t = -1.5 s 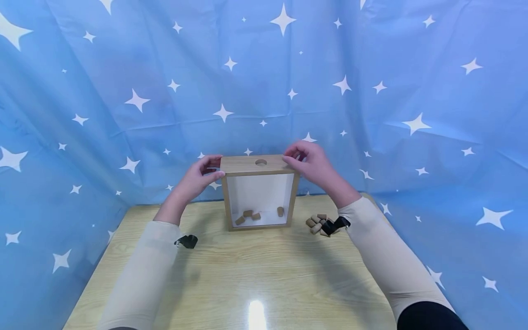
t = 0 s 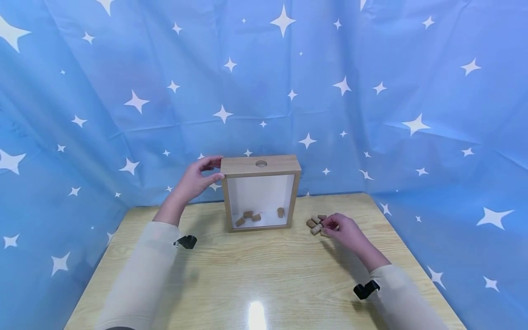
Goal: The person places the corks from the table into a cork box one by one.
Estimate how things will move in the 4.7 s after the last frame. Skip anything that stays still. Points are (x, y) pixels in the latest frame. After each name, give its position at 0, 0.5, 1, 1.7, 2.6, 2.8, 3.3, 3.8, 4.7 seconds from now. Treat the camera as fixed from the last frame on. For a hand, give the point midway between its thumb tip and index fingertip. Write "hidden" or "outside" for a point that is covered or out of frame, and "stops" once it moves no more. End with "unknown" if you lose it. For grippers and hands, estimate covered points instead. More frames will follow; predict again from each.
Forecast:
tan wine cork: (325, 234) (325, 233) (324, 234) (322, 224) (316, 206) (315, 199) (314, 183) (303, 166) (271, 158)
right hand: (330, 228) (330, 234) (331, 237) (330, 226) (327, 206) (326, 200) (325, 185) (313, 166) (283, 157)

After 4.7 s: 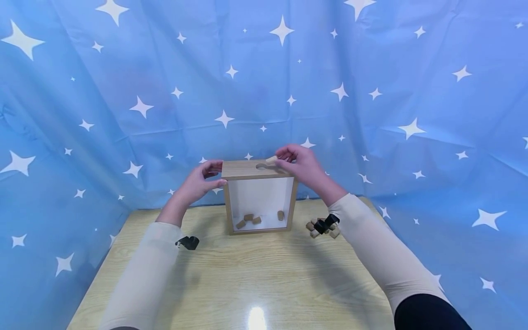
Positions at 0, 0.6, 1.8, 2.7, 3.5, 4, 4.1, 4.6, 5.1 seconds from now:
tan wine cork: (271, 160) (262, 166) (282, 221) stops
tan wine cork: (315, 233) (315, 233) (315, 233) (315, 233) (315, 232) (315, 233) (314, 233) (314, 228) (312, 220)
right hand: (282, 159) (269, 164) (294, 168) (324, 208) (322, 234) (320, 234) (320, 234) (319, 230) (317, 221)

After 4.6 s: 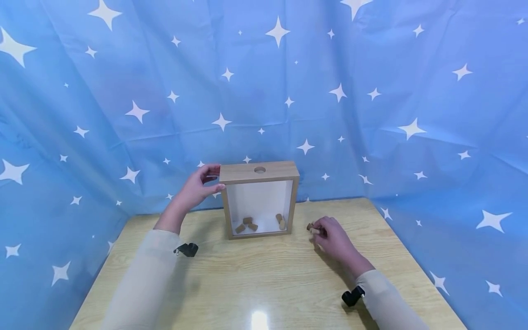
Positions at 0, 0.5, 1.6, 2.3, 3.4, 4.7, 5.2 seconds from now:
tan wine cork: (314, 231) (312, 223) (314, 191) (311, 170) (276, 161) (256, 217) (268, 219)
right hand: (320, 233) (317, 224) (320, 189) (318, 169) (285, 159) (269, 161) (280, 163)

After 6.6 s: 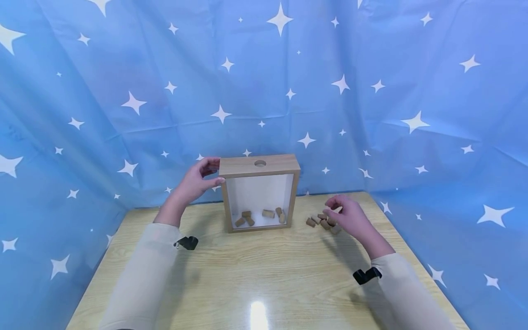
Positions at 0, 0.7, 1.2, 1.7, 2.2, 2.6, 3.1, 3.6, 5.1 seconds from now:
tan wine cork: (336, 229) (336, 229) (335, 230) (335, 232) (332, 222) (325, 213) (321, 199) (318, 183) (272, 157)
right hand: (331, 208) (341, 228) (340, 231) (339, 234) (335, 222) (330, 214) (328, 200) (327, 183) (283, 155)

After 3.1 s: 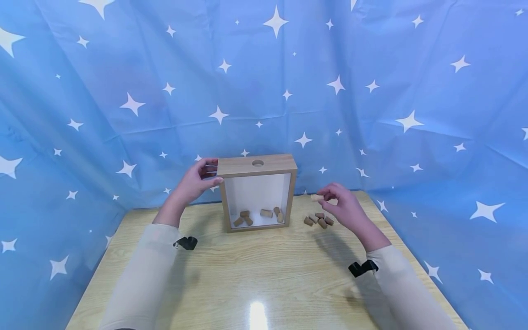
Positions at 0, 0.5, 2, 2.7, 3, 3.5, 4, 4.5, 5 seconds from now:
tan wine cork: (318, 198) (314, 181) (269, 156) (258, 162) (260, 164) (251, 216) stops
right hand: (325, 199) (323, 182) (280, 155) (267, 159) (265, 159) (270, 159) (297, 164) (319, 181) (330, 201)

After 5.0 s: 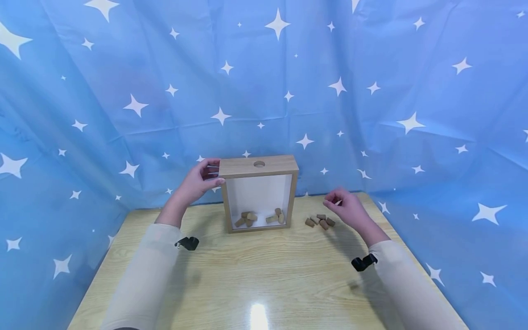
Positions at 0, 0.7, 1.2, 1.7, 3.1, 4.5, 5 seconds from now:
brown wine cork: (330, 222) (330, 222) (330, 220) (330, 220) (320, 193) (287, 159) (271, 157)
right hand: (331, 202) (335, 216) (335, 219) (335, 219) (326, 192) (293, 154) (276, 153)

